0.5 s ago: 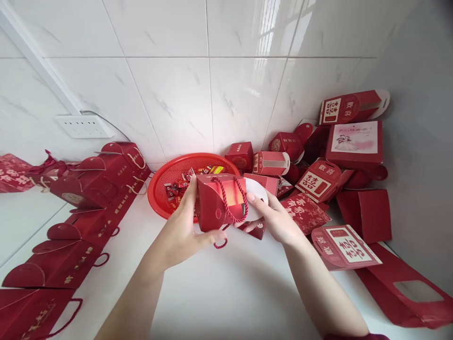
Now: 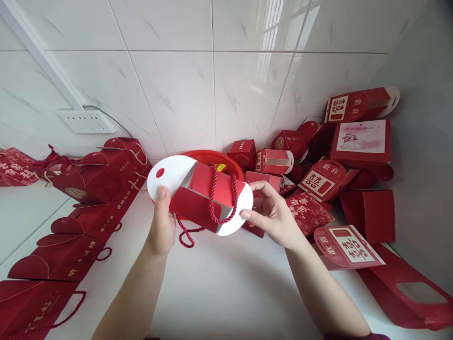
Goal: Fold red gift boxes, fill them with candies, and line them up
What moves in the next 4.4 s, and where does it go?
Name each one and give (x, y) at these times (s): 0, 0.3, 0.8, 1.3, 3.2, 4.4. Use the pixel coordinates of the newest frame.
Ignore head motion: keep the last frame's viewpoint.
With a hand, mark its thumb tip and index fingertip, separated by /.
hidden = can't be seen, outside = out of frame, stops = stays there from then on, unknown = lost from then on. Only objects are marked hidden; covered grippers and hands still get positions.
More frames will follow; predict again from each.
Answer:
red gift box with rope handles and white interior: (201, 196) (210, 216) (227, 201) (222, 202) (227, 244) (230, 243)
left hand: (160, 185)/(179, 169) (188, 187)/(208, 185) (228, 242)/(208, 173) (225, 234)/(208, 176) (221, 281)/(212, 268) unknown
right hand: (241, 213)/(246, 195) (232, 234)/(237, 215) (239, 230)/(248, 218) (273, 193)/(275, 193) (240, 242)/(240, 242) unknown

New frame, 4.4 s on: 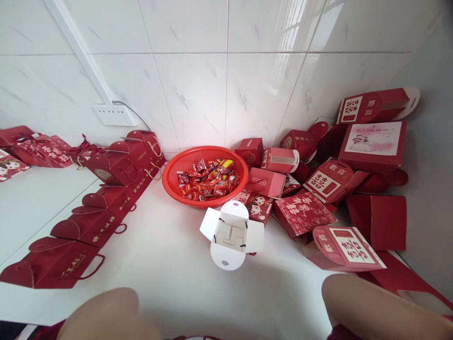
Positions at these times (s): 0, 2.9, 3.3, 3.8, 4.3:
red gift box with rope handles and white interior: (231, 235) (233, 234) (231, 226) (225, 228) (225, 228)
dark red candy with white label: hidden hidden (219, 167) (227, 193) (220, 195)

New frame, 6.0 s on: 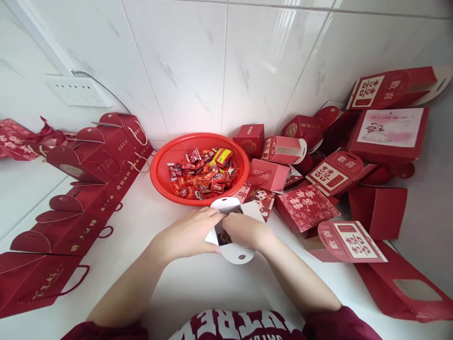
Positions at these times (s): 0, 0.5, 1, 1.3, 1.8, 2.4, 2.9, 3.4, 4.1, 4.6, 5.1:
red gift box with rope handles and white interior: (232, 234) (229, 227) (229, 227) (229, 227) (229, 227) (229, 227) (229, 227) (229, 227) (229, 232) (229, 230) (227, 225)
red candy with round white logo: hidden hidden hidden hidden hidden (196, 166) (194, 168) (199, 163) (212, 197) (222, 224) (223, 220)
left hand: (221, 250)/(228, 224) (181, 166)/(183, 157) (201, 146)/(200, 147) (194, 145)/(194, 153) (207, 165)/(202, 170) (205, 160)/(204, 161) (202, 167)/(198, 171) (204, 164)/(200, 164) (220, 232)/(220, 207) (218, 242)/(222, 211) (214, 177)/(214, 174)

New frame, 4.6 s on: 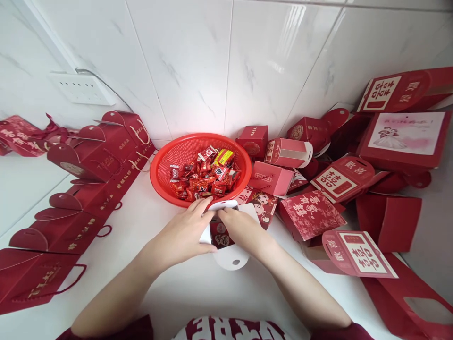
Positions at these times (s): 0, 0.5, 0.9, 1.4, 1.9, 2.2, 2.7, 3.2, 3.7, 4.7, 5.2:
red candy with cream edge: hidden hidden hidden hidden hidden hidden hidden (207, 154) (204, 141) (247, 195) (242, 195)
left hand: (216, 248)/(222, 215) (214, 180)/(215, 177) (204, 157)/(201, 153) (208, 150)/(204, 147) unknown
right hand: (229, 220)/(221, 219) (260, 198)/(255, 203) (263, 197)/(262, 205) (272, 193)/(266, 199) (265, 192)/(268, 201) (264, 191)/(264, 198) (266, 193)/(266, 201) (267, 191)/(268, 200) (263, 195)/(265, 203) (245, 204)/(250, 214) (243, 201)/(239, 197)

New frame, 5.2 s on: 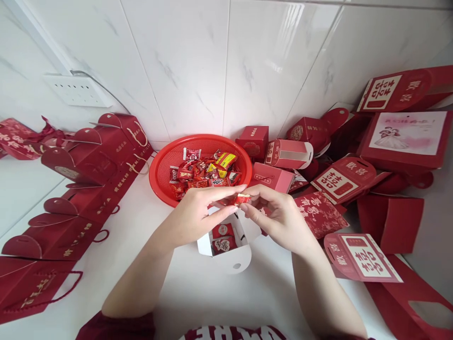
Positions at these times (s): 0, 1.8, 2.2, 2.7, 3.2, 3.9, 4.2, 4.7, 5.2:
orange-red wrapped candy: hidden (183, 168) (234, 200) (232, 195) (232, 199) (231, 202) (232, 202) (225, 199) (232, 198)
left hand: (236, 207)/(245, 188) (192, 170)/(185, 176) (224, 202)/(236, 197) (236, 203)/(237, 203) (234, 207)/(232, 210) (236, 212)/(231, 214) (237, 208)/(233, 211) (228, 203)/(229, 203) (234, 199)/(233, 197)
right hand: (243, 206)/(238, 201) (256, 192)/(249, 192) (243, 209)/(236, 193) (240, 204)/(235, 191) (239, 206)/(234, 199) (237, 210)/(232, 202) (237, 208)/(231, 202) (240, 206)/(236, 192) (238, 199)/(237, 201)

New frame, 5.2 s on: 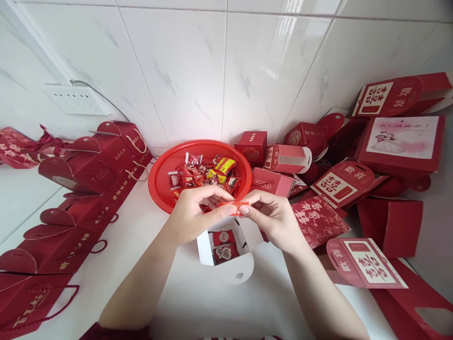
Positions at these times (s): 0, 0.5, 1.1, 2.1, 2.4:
left hand: (236, 208)/(235, 206) (234, 201)/(231, 209) (232, 204)/(225, 213) (234, 213)/(225, 218) (237, 216)/(229, 216)
right hand: (240, 208)/(240, 210) (243, 203)/(243, 207) (236, 206)/(238, 206) (238, 213)/(233, 202) (238, 209)/(235, 208)

